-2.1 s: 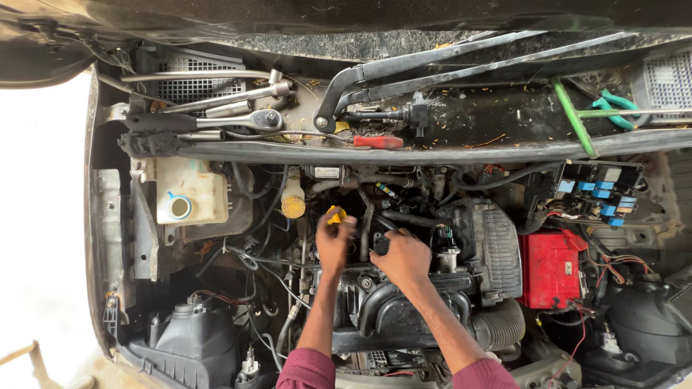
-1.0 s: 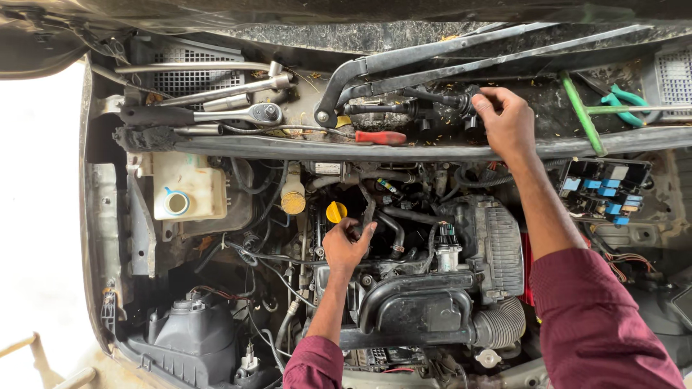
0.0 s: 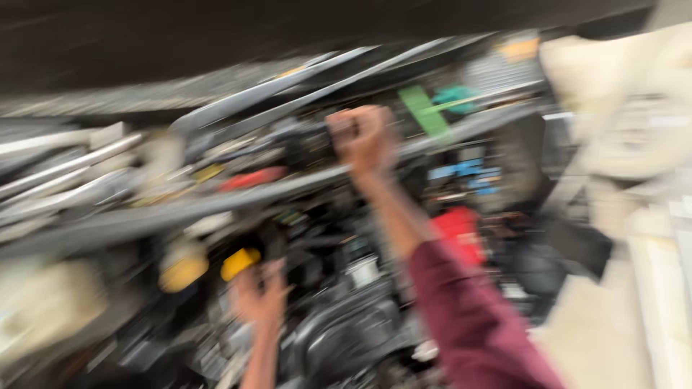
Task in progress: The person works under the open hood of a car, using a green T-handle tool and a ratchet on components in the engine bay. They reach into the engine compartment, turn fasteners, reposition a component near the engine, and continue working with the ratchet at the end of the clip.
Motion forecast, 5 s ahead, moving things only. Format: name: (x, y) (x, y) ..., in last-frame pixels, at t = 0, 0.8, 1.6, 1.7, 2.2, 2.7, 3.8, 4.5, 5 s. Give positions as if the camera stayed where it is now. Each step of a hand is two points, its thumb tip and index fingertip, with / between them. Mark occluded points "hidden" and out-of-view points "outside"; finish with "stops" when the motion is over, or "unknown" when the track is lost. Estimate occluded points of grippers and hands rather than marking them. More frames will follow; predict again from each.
black ignition coil: hidden hidden hidden hidden hidden (314, 225) (312, 116) (358, 110) (353, 111)
left hand: (273, 264)/(268, 264) (314, 267)/(316, 259) (312, 267)/(312, 262) (318, 259)/(319, 253) (325, 265)/(321, 251) (324, 223)/(309, 205) (354, 96)/(351, 89) (376, 123)/(349, 122) (337, 108)/(335, 108)
right hand: (331, 120)/(344, 124) (321, 123)/(338, 127) (318, 122)/(334, 127) (320, 121)/(335, 125) (326, 115)/(341, 120) (345, 113)/(343, 117) (355, 119)/(352, 119) (361, 116)/(356, 123) (364, 124)/(352, 128)

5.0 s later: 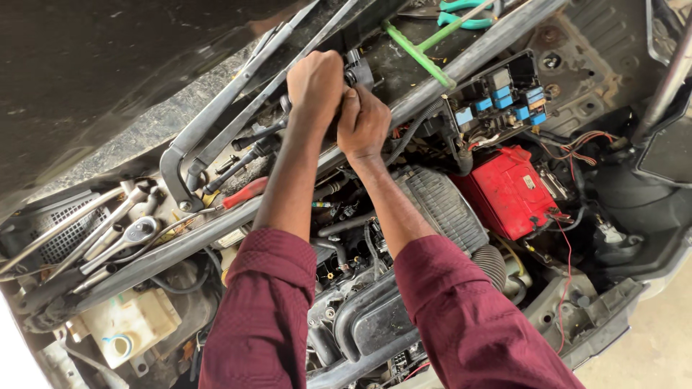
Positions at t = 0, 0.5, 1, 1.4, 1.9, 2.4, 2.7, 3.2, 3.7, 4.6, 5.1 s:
black ignition coil: (350, 73) (358, 72) (338, 82) stops
left hand: (334, 76)/(331, 77) (340, 78)/(338, 86) (309, 274)/(291, 267) (288, 317)/(290, 315) (277, 300)/(290, 308) (282, 302)/(295, 312) (281, 297)/(293, 306) (279, 292)/(292, 301) (283, 290)/(296, 298) stops
right hand: (353, 90)/(346, 96) (353, 85)/(348, 101) (348, 83)/(350, 108) (344, 80)/(348, 90) (352, 63)/(364, 83) (382, 73)/(383, 87) (376, 71)/(380, 93) (370, 65)/(371, 76) unknown

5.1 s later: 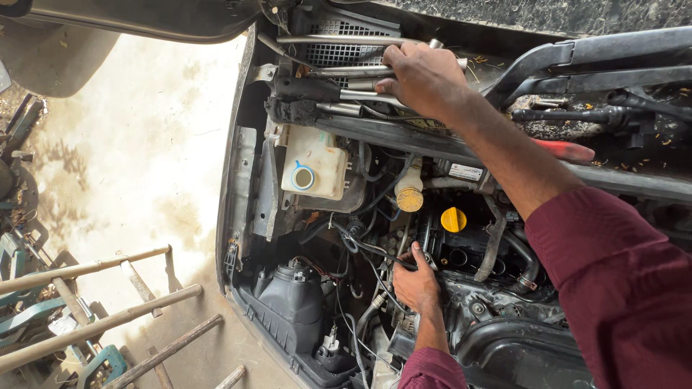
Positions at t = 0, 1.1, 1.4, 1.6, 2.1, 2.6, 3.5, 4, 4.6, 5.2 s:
long steel extension bar: (373, 71) (356, 115) (459, 285) (496, 374) outside outside outside outside (564, 316) (514, 287)
steel spark plug socket: (339, 108) (418, 257) (442, 301) outside outside outside outside outside (467, 275) (462, 252)
left hand: (416, 243)/(413, 258) (417, 243)/(414, 257) (417, 239)/(413, 254) (414, 234)/(409, 250) (447, 380)/(453, 345) outside outside outside (441, 317)/(422, 298) (427, 340)/(423, 335)
right hand: (373, 90)/(396, 63) (352, 129)/(385, 130) (458, 320)/(450, 323) outside outside outside outside outside (602, 328)/(645, 336) (539, 296)/(573, 328)

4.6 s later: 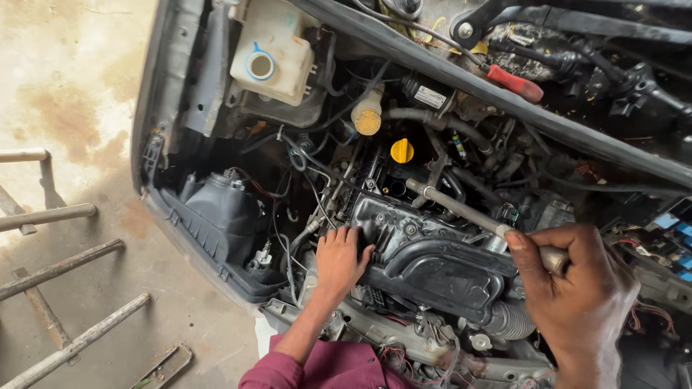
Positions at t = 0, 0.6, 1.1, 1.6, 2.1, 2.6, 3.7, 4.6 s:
long steel extension bar: (492, 225) (450, 217) (426, 194) (409, 188) (404, 186) hidden (419, 189) (415, 195)
steel spark plug socket: (418, 188) (410, 180) (404, 177) hidden hidden hidden hidden hidden
left hand: (371, 242)/(357, 224) (356, 259)/(354, 255) (357, 260)/(354, 257) stops
right hand: (512, 239)/(540, 246) (470, 215)/(488, 243) (434, 186)/(451, 207) (415, 182)/(431, 197) (404, 181)/(424, 193) (403, 182)/(422, 187) (418, 205)/(424, 188) (416, 219)/(422, 196)

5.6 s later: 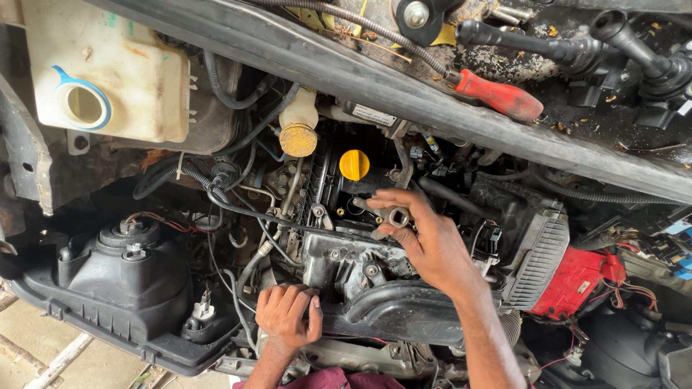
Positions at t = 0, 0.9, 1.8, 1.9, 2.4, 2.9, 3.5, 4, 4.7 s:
long steel extension bar: (382, 212) (372, 214) (373, 185) (368, 186) (368, 186) (368, 186) (367, 176) (361, 197) (380, 204)
left hand: (312, 294)/(312, 292) (314, 293)/(312, 292) (306, 225)/(302, 233) (306, 222)/(301, 228) (311, 221)/(304, 228) (312, 220)/(302, 224) (309, 223)/(302, 229) (310, 222)/(299, 227) (318, 218)/(309, 227)
right hand: (383, 227)/(376, 200) (360, 230)/(386, 213) (378, 163)/(403, 156) (364, 157)/(397, 145) (369, 117)/(385, 110) (383, 116)/(381, 126) (372, 148)/(366, 175) (349, 149)/(354, 171) outside

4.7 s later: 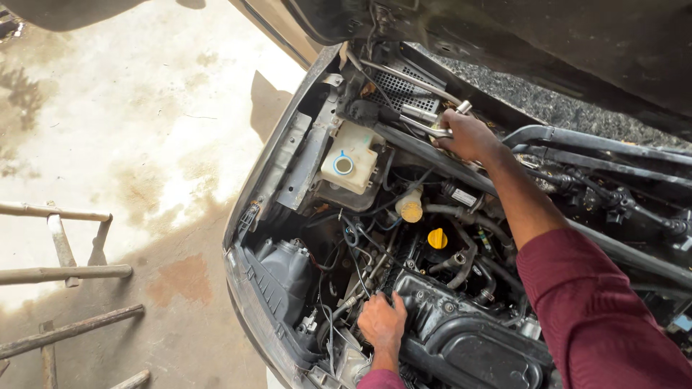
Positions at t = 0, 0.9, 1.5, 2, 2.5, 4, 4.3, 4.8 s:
chrome ratchet with black grip: (413, 123) outside outside outside outside outside (478, 376) (450, 316)
left hand: (395, 292)/(384, 302) (410, 286)/(399, 282) outside outside outside (445, 335)/(454, 344) (452, 284)/(458, 291) (481, 256)/(468, 249)
right hand: (429, 143)/(439, 122) outside outside outside outside (479, 371)/(455, 374) (477, 312)/(463, 315) (466, 264)/(456, 271)

